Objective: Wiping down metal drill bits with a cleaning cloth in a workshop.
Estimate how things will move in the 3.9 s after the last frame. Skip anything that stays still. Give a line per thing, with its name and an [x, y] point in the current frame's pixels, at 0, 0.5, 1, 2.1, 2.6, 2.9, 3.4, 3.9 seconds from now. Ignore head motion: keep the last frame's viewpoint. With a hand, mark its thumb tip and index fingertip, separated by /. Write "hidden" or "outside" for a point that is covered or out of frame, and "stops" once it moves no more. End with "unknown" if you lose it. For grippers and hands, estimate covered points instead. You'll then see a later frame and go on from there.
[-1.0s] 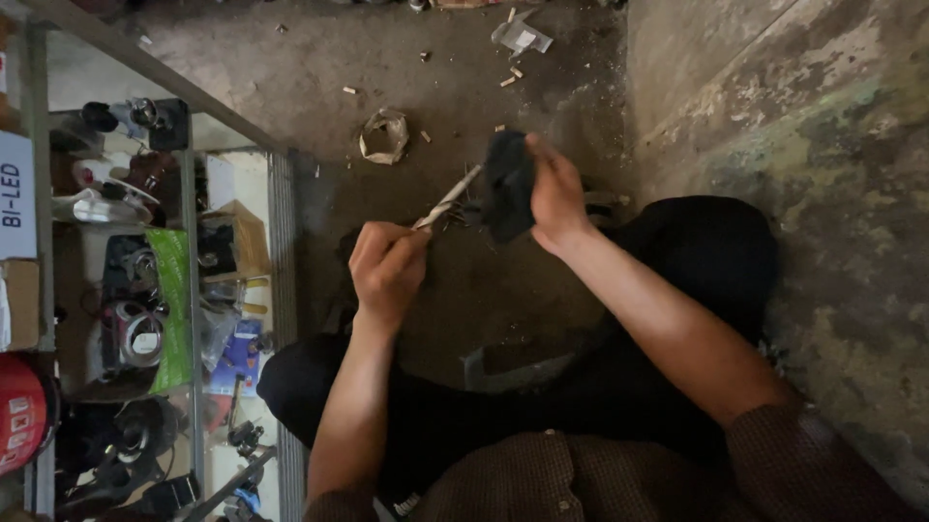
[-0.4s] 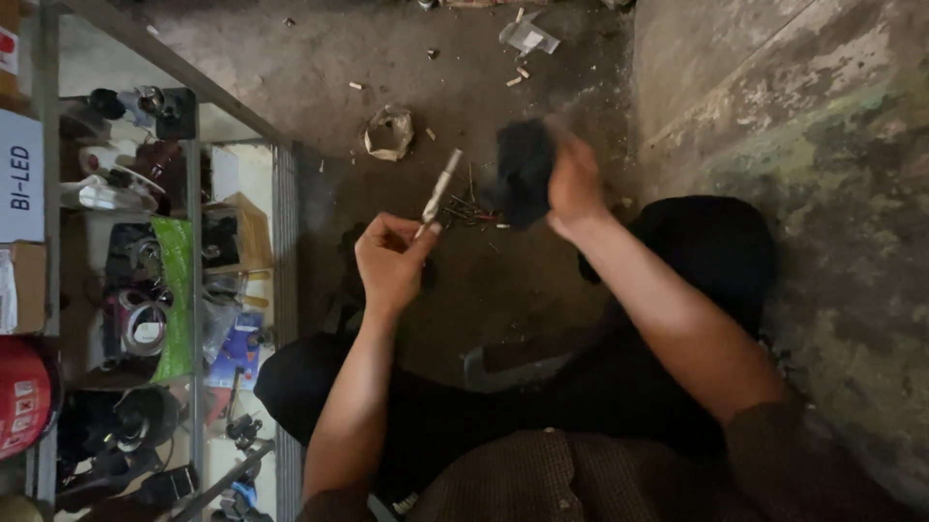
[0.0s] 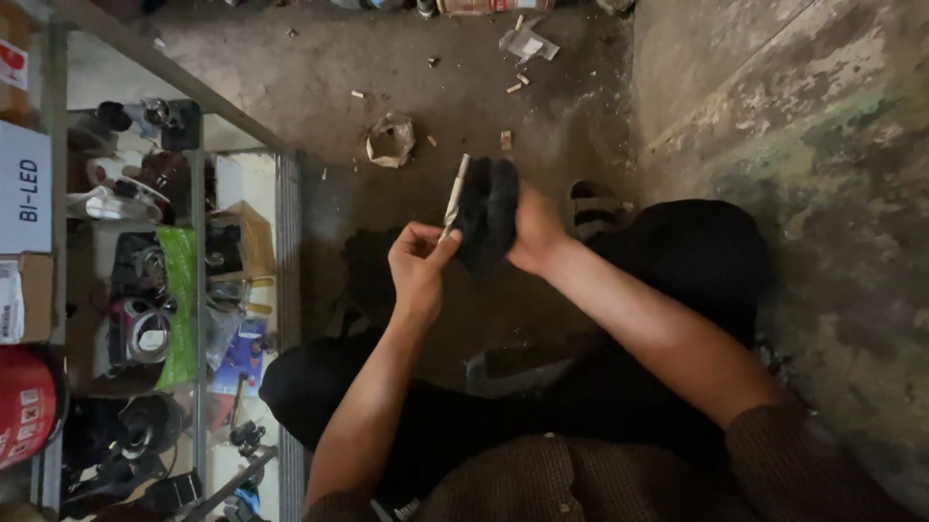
large silver twist drill bit: [454, 200] [469, 197] [491, 242] [441, 231] [434, 221] [429, 220] [417, 214] [367, 204]
dark cleaning cloth: [488, 209] [489, 189] [492, 205] [463, 252] [461, 252] [467, 251] stops
left hand: [455, 233]/[441, 239] [466, 230]/[451, 235] [458, 233]/[450, 228] [424, 214]/[422, 215] [431, 219]/[432, 214] [422, 214]/[423, 209] [423, 216]/[419, 209] [381, 203]/[387, 193]
right hand: [507, 167]/[479, 177] [534, 167]/[489, 171] [504, 184]/[474, 188] [467, 250]/[459, 250] [466, 245]/[464, 248] [465, 247]/[467, 246] [468, 248]/[465, 242] [480, 240]/[476, 231]

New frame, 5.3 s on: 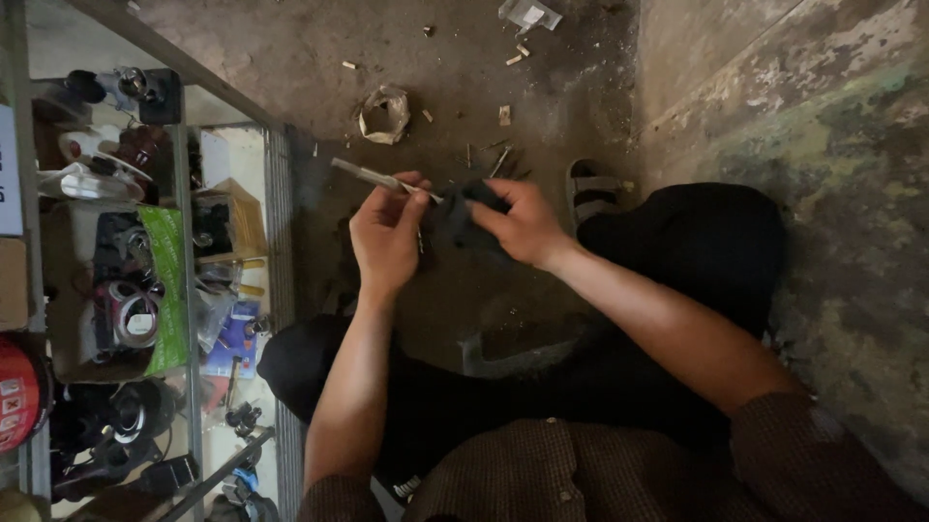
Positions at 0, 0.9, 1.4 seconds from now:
large silver twist drill bit: [389, 181] [415, 190] [428, 206]
right hand: [473, 203]/[463, 199] [462, 231]/[466, 216] [464, 239]/[457, 210]

